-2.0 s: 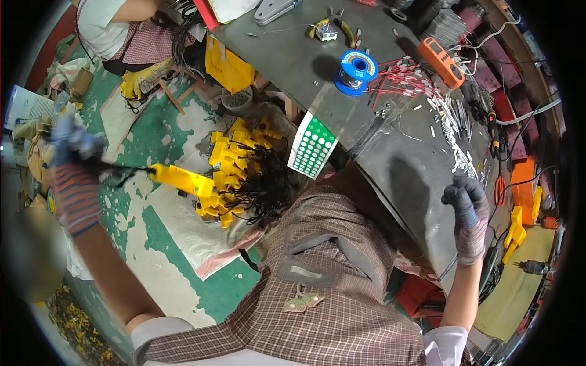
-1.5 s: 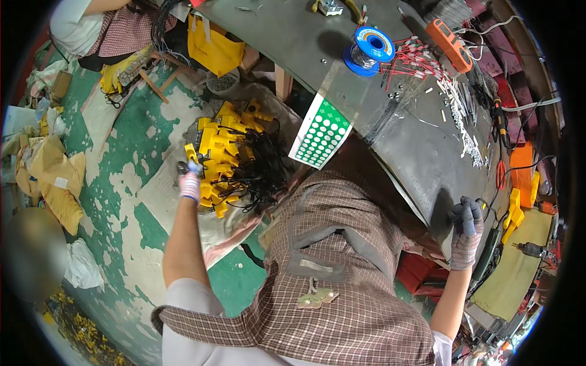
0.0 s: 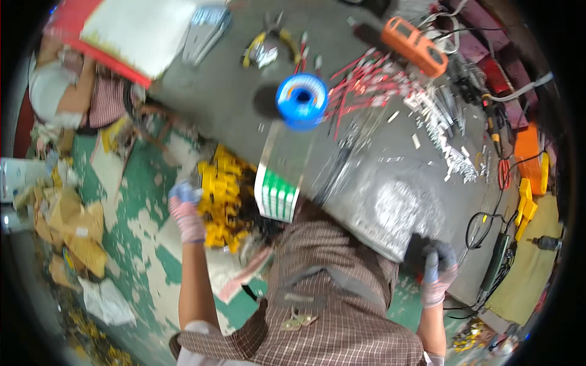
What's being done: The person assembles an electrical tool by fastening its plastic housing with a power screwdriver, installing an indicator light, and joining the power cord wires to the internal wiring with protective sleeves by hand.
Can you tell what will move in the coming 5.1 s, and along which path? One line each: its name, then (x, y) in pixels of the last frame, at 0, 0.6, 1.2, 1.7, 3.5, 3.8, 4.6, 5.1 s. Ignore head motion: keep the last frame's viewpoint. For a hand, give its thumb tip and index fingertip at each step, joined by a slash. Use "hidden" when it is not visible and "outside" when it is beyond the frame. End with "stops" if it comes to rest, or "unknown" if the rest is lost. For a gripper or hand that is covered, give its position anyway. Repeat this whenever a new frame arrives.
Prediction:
grey metal heating plate with perforated bracket and red wires: (207, 32) (206, 25) (430, 235) (397, 229) (418, 248) (416, 247) (423, 251) (447, 248)
black rectangular gasket: hidden hidden (496, 120) hidden (415, 245) (411, 245) (417, 248) (440, 247)
yellow housing half with round holes: (525, 212) (525, 212) (525, 212) (525, 212) (525, 212) (526, 203) (529, 209) (463, 262)
yellow housing cover half: (528, 207) (528, 207) (528, 207) (528, 207) (528, 207) (529, 206) (533, 208) (479, 270)
left hand: (189, 185)/(189, 179) (210, 27)/(203, 23) (408, 275)/(427, 251) (410, 253)/(416, 246) (400, 257)/(432, 228) (396, 260)/(429, 229) (402, 261)/(438, 230) (467, 323)/(471, 278)
right hand: (431, 251)/(434, 246) (413, 248)/(420, 240) (494, 126)/(496, 123) (500, 156)/(503, 155) (491, 222)/(492, 222) (531, 203)/(534, 215) (521, 219)/(526, 222) (492, 280)/(484, 254)

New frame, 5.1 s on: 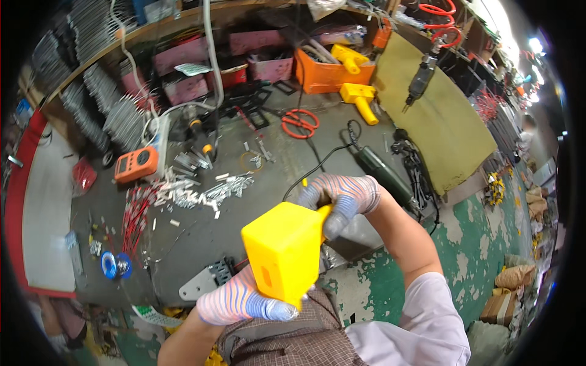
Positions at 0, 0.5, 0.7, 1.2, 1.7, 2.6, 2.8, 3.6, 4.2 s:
yellow housing half with round holes: (273, 256) (250, 323) (177, 332) (130, 278) (180, 245) (196, 274) (163, 257) (204, 240) (228, 223)
yellow housing cover half: (298, 242) (265, 327) (324, 278) (316, 152) stops
long silver screw: hidden hidden hidden hidden (226, 204) (201, 252) (182, 245) hidden hidden
long silver screw: hidden hidden hidden hidden hidden hidden (205, 193) (212, 238) (225, 245)
left hand: (294, 311)/(303, 255) (272, 338)/(268, 309) (227, 350)/(208, 320) (129, 288)/(142, 263) (179, 262)/(162, 246) (185, 285)/(166, 270) (167, 276)/(150, 261) (202, 264)/(184, 250) (213, 257)/(196, 238)
right hand: (322, 233)/(295, 224) (281, 358)/(247, 317) (317, 313)/(297, 250) (263, 171)/(262, 162) (245, 207)/(249, 199) (205, 255)/(208, 236) (213, 198)/(212, 187) (222, 235)/(222, 227) (225, 251)/(228, 239)

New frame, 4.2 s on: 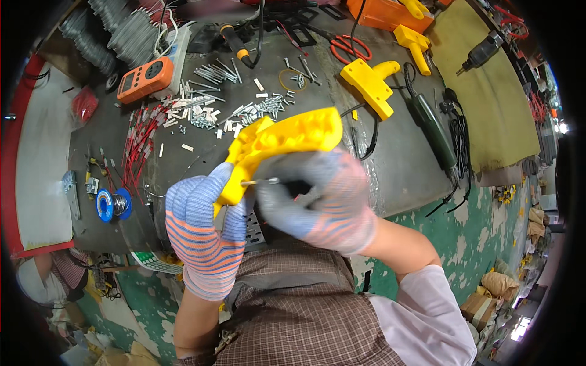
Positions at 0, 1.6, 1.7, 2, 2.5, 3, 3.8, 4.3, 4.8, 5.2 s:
grey metal heating plate with perforated bracket and red wires: (253, 231) (257, 235) (255, 235) (254, 234) (237, 239) (231, 226) (228, 226) (243, 227) (217, 215) (217, 215)
black rectangular gasket: hidden (259, 220) (260, 221) (259, 223) (260, 229) (254, 219) (252, 219) (256, 221) (247, 207) (247, 207)
yellow housing half with round holes: (261, 151) (281, 200) (281, 201) (280, 202) (279, 204) (275, 194) stops
dark green power screwdriver: (433, 133) (433, 133) (433, 133) (433, 133) (427, 124) (453, 148) (389, 188) (387, 192) (389, 194) (391, 196)
left hand: (237, 195)/(218, 169) (284, 251)/(246, 187) (285, 251)/(249, 189) (286, 250)/(251, 191) (282, 247)/(257, 203) (275, 241)/(251, 193) (271, 243)/(249, 191) (272, 244)/(257, 192) (192, 178)/(190, 159) (122, 177)/(117, 170)
right hand: (261, 191)/(265, 173) (286, 231)/(300, 183) (290, 236)/(306, 188) (310, 237)/(313, 224) (425, 150)/(432, 130) (457, 125)/(440, 115) (423, 163)/(404, 145) (424, 167)/(406, 149) (424, 166)/(403, 146) (431, 166)/(409, 144)

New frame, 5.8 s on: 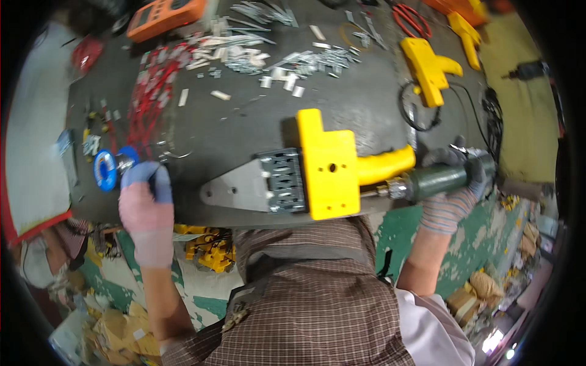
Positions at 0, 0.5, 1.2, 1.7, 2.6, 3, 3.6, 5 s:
grey metal heating plate with perforated bracket and red wires: (258, 184) (258, 179) (256, 179) (256, 178) (255, 175) (275, 194) (281, 207) (280, 198)
black rectangular gasket: (303, 179) (303, 179) (298, 179) (298, 178) (295, 176) (295, 185) (303, 199) (297, 195)
yellow housing half with round holes: (335, 167) (335, 167) (332, 168) (332, 168) (330, 167) (330, 171) (334, 184) (333, 185)
dark green power screwdriver: (438, 178) (442, 182) (440, 183) (439, 182) (440, 184) (447, 152) (435, 153) (438, 158)
left hand: (159, 176)/(157, 173) (290, 216)/(282, 214) (291, 215)/(284, 211) (293, 213)/(290, 203) (294, 209)/(290, 201) (280, 161)/(273, 114) (305, 176)/(296, 129) (278, 182)/(276, 175)
right hand: (480, 164)/(462, 138) (488, 169)/(468, 138) (488, 172)/(472, 149) (486, 171)/(469, 145) (490, 173)/(473, 148) (490, 144)/(474, 125) (476, 139)/(460, 120) (485, 143)/(467, 128)

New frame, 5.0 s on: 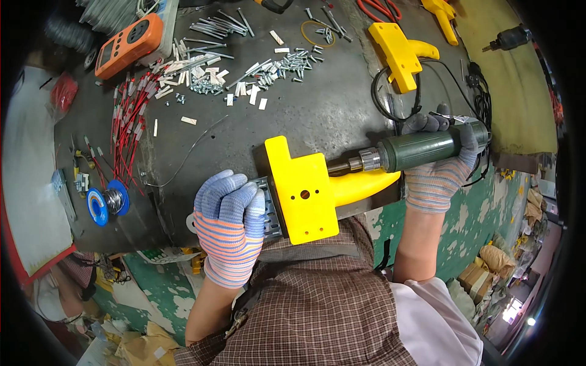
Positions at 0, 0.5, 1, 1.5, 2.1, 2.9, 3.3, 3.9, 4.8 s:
grey metal heating plate with perforated bracket and red wires: (262, 210) (262, 210) (261, 212) (250, 214) (240, 210) (226, 206) (218, 204) stops
black rectangular gasket: (277, 207) (276, 207) (274, 206) (262, 203) (257, 194) stops
yellow housing half with round holes: (308, 194) (306, 194) (304, 193) (294, 190) (292, 187) (295, 187) (292, 186) (220, 237) (220, 237)
dark green power screwdriver: (419, 148) (418, 150) (414, 147) (458, 112) (454, 106) stops
green indicator light with wires: hidden hidden hidden hidden hidden hidden hidden (229, 202) (304, 179)
left hand: (257, 196)/(253, 190) (259, 195)/(255, 186) (259, 192)/(259, 180) (273, 233)/(244, 188) (228, 184)/(219, 171) (231, 204)/(223, 180) (123, 93)/(114, 94) (212, 211)/(189, 180) (116, 179)/(115, 152)
right hand: (469, 126)/(447, 112) (471, 135)/(451, 117) (467, 129)/(448, 113) (460, 95)/(457, 91) (352, 155)/(352, 144) (326, 152)/(328, 142) (341, 143)/(340, 132) (213, 206)/(193, 178) (323, 190)/(317, 174)

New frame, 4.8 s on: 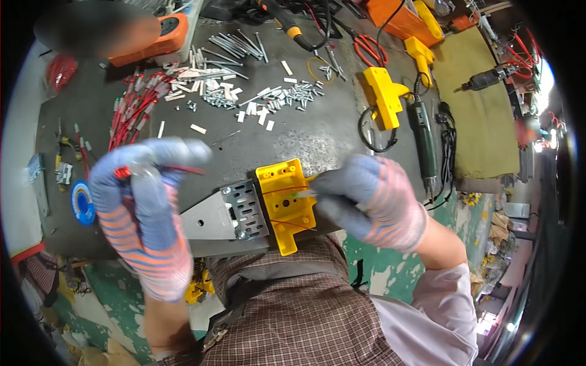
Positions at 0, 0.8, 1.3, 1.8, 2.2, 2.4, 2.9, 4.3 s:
grey metal heating plate with perforated bracket and red wires: (227, 213) (227, 213) (227, 213) (227, 213) (240, 214) (248, 216) (232, 212) (242, 208)
yellow housing half with round holes: (287, 201) (283, 208) (283, 203) (283, 198) (276, 200) (274, 199) (269, 194) (279, 196)
green indicator light with wires: (304, 194) hidden hidden (302, 162) (302, 162) (302, 162) hidden (316, 161)
red indicator light with wires: (137, 170) (181, 173) (179, 169) (334, 245) (304, 153) (305, 154) (303, 154) (299, 155)
left hand: (142, 168)/(144, 139) (180, 182)/(190, 167) (180, 187)/(195, 181) (315, 266)/(313, 260) (270, 240)/(243, 198) (279, 232)/(249, 182) (277, 232)/(251, 183) (272, 222)/(248, 172)
right hand: (325, 202)/(323, 188) (290, 186)/(292, 176) (289, 184)/(288, 171) (335, 248)/(326, 243) (314, 178)/(312, 165) (313, 181)/(310, 169) (305, 183)/(301, 170) (338, 168)/(343, 151)

